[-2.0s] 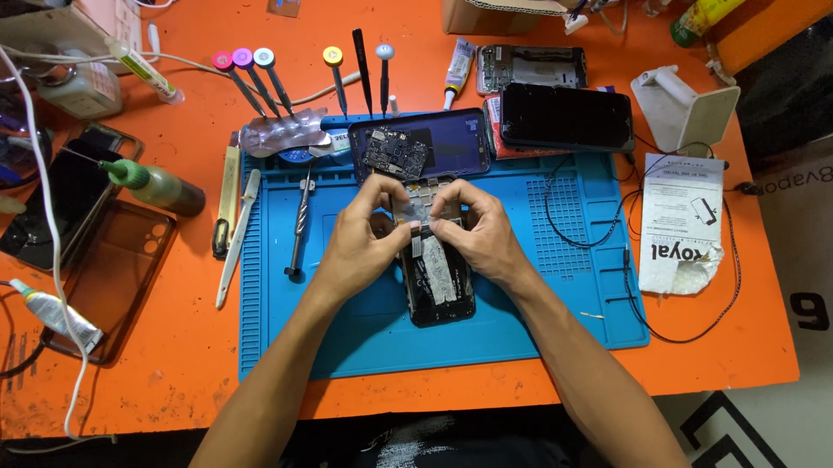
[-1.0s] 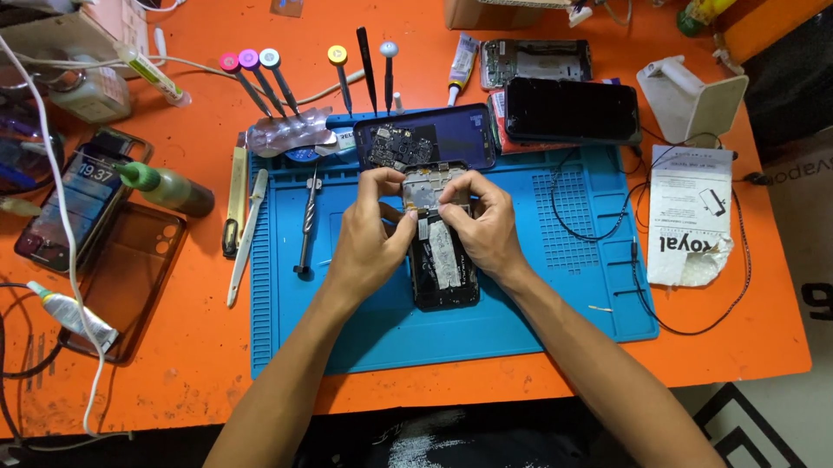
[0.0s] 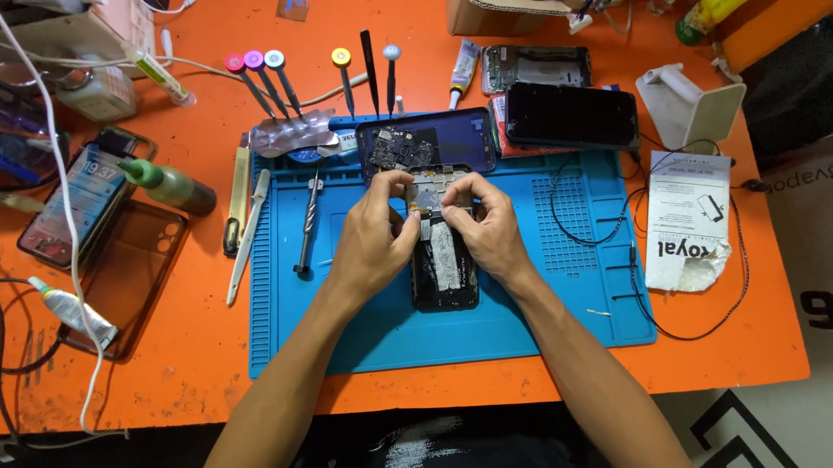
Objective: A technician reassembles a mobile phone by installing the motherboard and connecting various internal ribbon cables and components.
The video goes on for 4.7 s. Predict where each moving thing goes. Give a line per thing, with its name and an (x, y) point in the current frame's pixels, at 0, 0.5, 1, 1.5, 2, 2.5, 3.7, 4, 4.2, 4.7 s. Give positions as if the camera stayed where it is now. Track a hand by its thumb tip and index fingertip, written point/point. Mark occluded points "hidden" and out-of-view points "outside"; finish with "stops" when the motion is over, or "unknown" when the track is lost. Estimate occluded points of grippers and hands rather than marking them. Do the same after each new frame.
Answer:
opened phone chassis: (441, 239) (444, 240) (444, 241) (442, 241) (440, 242) (443, 232) (459, 242) (467, 240) (466, 241) (473, 235)
phone motherboard: (401, 149) (401, 149) (401, 149) (401, 149) (401, 149) (401, 149) (401, 149) (405, 147) (400, 157) (409, 176)
left hand: (413, 216)/(413, 180) (407, 225)/(415, 198) (419, 217)/(427, 209) (418, 219)/(430, 208) (414, 218)/(422, 205) (414, 207)/(397, 164) (380, 187)/(366, 155) (380, 170)/(377, 151) (375, 170)/(374, 165) (389, 198)/(387, 156)
right hand: (443, 209)/(442, 201) (446, 211)/(445, 204) (454, 215)/(446, 205) (464, 203)/(452, 193) (440, 221)/(444, 189) (446, 208)/(456, 155) (451, 209)/(442, 152) (459, 204)/(451, 145) (465, 209)/(463, 151) (478, 198)/(456, 188)

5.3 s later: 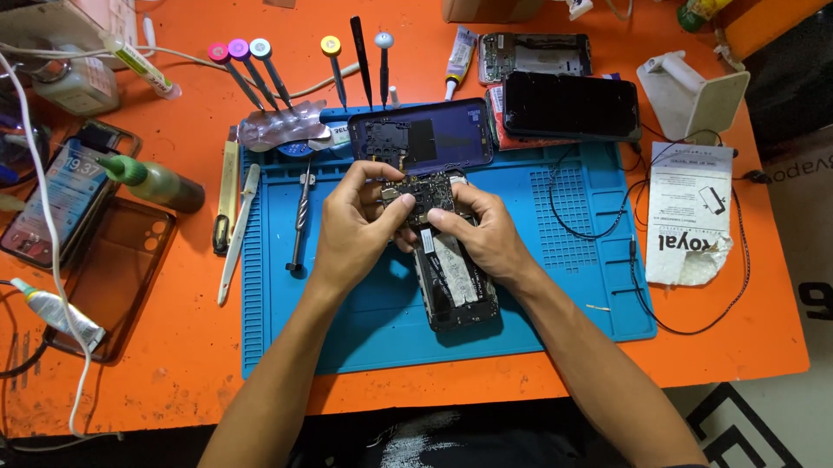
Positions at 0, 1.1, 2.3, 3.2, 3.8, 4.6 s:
phone motherboard: (420, 199) (397, 176) (427, 201) (422, 197) (425, 203) (430, 199)
left hand: (406, 202)/(403, 174) (382, 184)/(375, 160) (415, 205)/(416, 184) (406, 197)/(403, 175) (412, 199)/(411, 183) (404, 204)/(408, 180)
right hand: (421, 213)/(427, 219) (442, 218)/(436, 174) (461, 199)/(433, 156) (458, 194)/(432, 157) (445, 197)/(420, 152) (452, 207)/(433, 156)

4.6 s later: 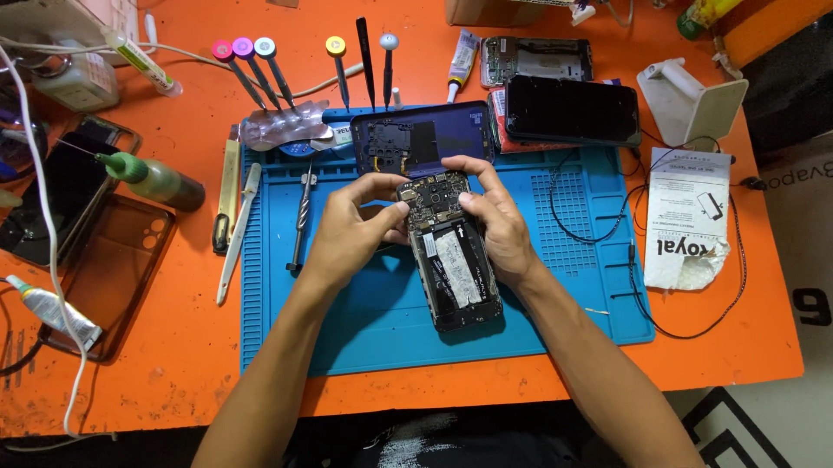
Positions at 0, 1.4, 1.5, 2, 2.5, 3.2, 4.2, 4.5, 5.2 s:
opened phone chassis: (450, 251) (454, 250) (454, 250) (455, 250) (453, 252) (449, 254) (439, 261) (434, 257) (438, 254)
left hand: (407, 205)/(411, 181) (413, 227)/(419, 178) (415, 228)/(419, 178) (415, 227)/(415, 176) (417, 222)/(419, 181) (418, 212)/(423, 186) (417, 208)/(415, 196) (412, 201)/(412, 189) (412, 234)/(425, 177)
right hand: (456, 209)/(437, 157) (457, 200)/(442, 149) (457, 200)/(442, 151) (453, 200)/(441, 151) (449, 200)/(437, 153) (451, 199)/(437, 164) (432, 212)/(426, 175) (439, 206)/(427, 174) (439, 208)/(435, 176)

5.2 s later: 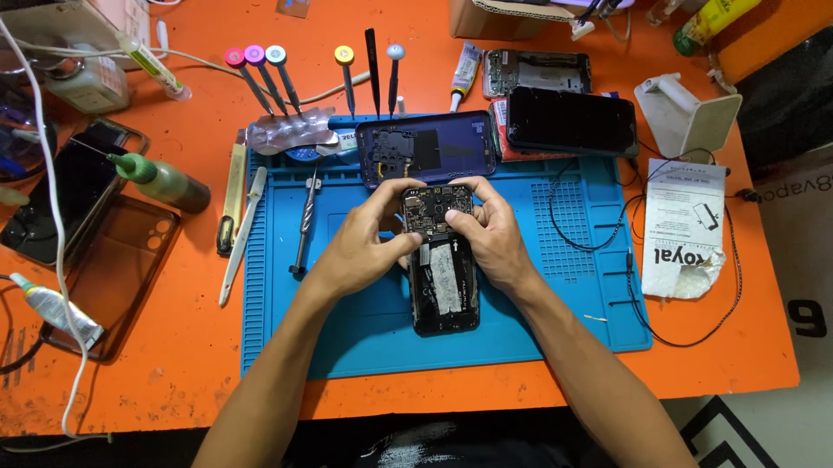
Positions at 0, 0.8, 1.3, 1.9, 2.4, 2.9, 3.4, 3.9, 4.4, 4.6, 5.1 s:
left hand: (415, 239)/(428, 184) (419, 235)/(428, 182) (416, 238)/(429, 183) (414, 238)/(424, 185) (415, 239)/(425, 188) (415, 240)/(426, 192) (420, 236)/(431, 200) (419, 238)/(431, 205) (409, 233)/(425, 195) (409, 235)/(423, 199) (418, 233)/(421, 202)
right hand: (442, 214)/(438, 183) (449, 214)/(443, 183) (446, 213)/(438, 182) (446, 237)/(428, 169) (437, 241)/(432, 228) (438, 235)/(434, 224) stops

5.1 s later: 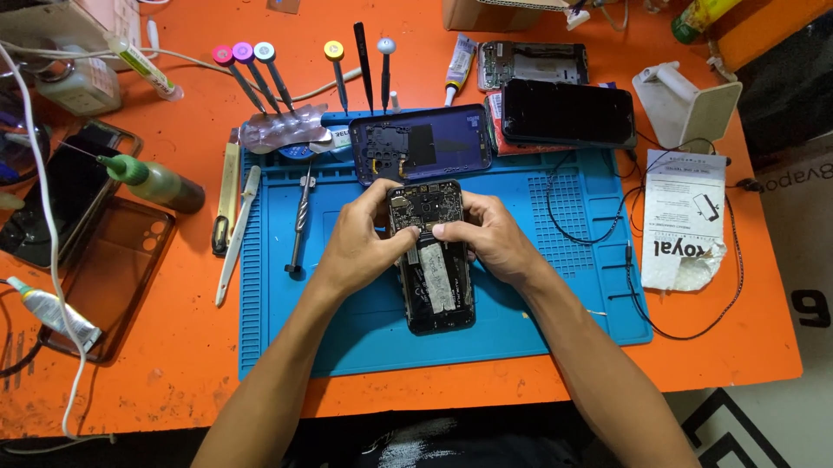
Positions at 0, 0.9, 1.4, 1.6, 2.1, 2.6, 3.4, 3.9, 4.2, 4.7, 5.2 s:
opened phone chassis: (432, 256) (435, 255) (463, 241) (460, 254) (448, 265) (450, 267) (446, 260) (436, 251) (431, 252) (425, 259) (434, 263)
phone motherboard: (426, 208) (430, 206) (452, 187) (437, 203) (413, 217) (416, 218) (432, 209) (426, 195) (420, 199) (414, 206) (419, 211)
black plastic motherboard cover: (385, 148) (385, 148) (385, 148) (387, 154) (395, 157) (396, 156) (388, 198) (370, 186) (359, 179) (346, 184) (364, 195)
left hand: (413, 230)/(416, 198) (414, 218)/(418, 187) (378, 188)/(365, 164) (388, 194)/(358, 158) (389, 191)/(373, 164) (379, 184)/(366, 153) (363, 178)/(384, 168) (384, 189)/(377, 154) (365, 183)/(360, 151) (349, 174)/(361, 161) (382, 189)/(392, 189)
right hand: (431, 229)/(433, 224) (430, 226)/(424, 212) (462, 208)/(469, 149) (454, 218)/(446, 159) (441, 230)/(422, 170) (442, 238)/(413, 176) (438, 220)/(423, 177) (431, 217)/(430, 145) (452, 206)/(433, 156) (442, 209)/(423, 157) (446, 208)/(423, 165)

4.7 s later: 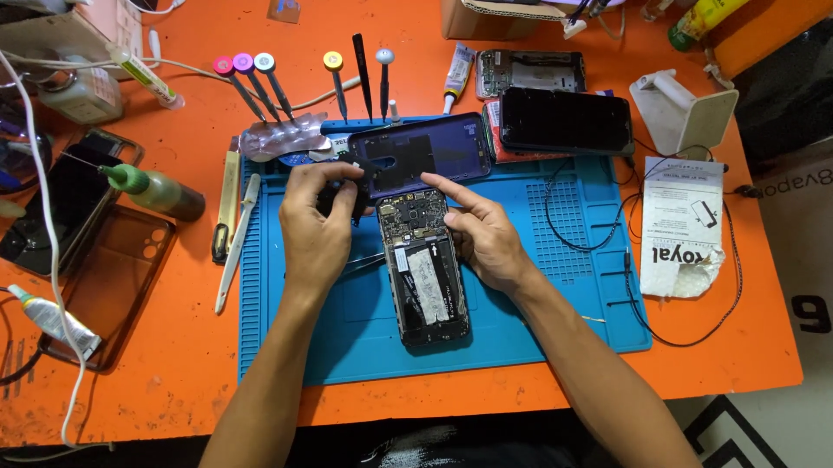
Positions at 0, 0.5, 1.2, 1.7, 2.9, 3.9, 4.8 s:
phone motherboard: (413, 214) (418, 219) (417, 217) (432, 215) (432, 230) stops
black plastic motherboard cover: (345, 194) (363, 205) (345, 194) (399, 208) (413, 216) (407, 205) (403, 206)
left hand: (348, 183)/(360, 170) (381, 198)/(391, 198) (353, 189)/(369, 178) (407, 230)/(407, 181) (410, 236)/(429, 209) (402, 223)/(401, 184) (401, 221)/(398, 184)
right hand: (441, 217)/(422, 166) (445, 216)/(422, 174) (451, 223)/(429, 180) (447, 225)/(425, 161) (450, 207)/(433, 169) (452, 234)/(428, 171) (447, 245)/(424, 166)

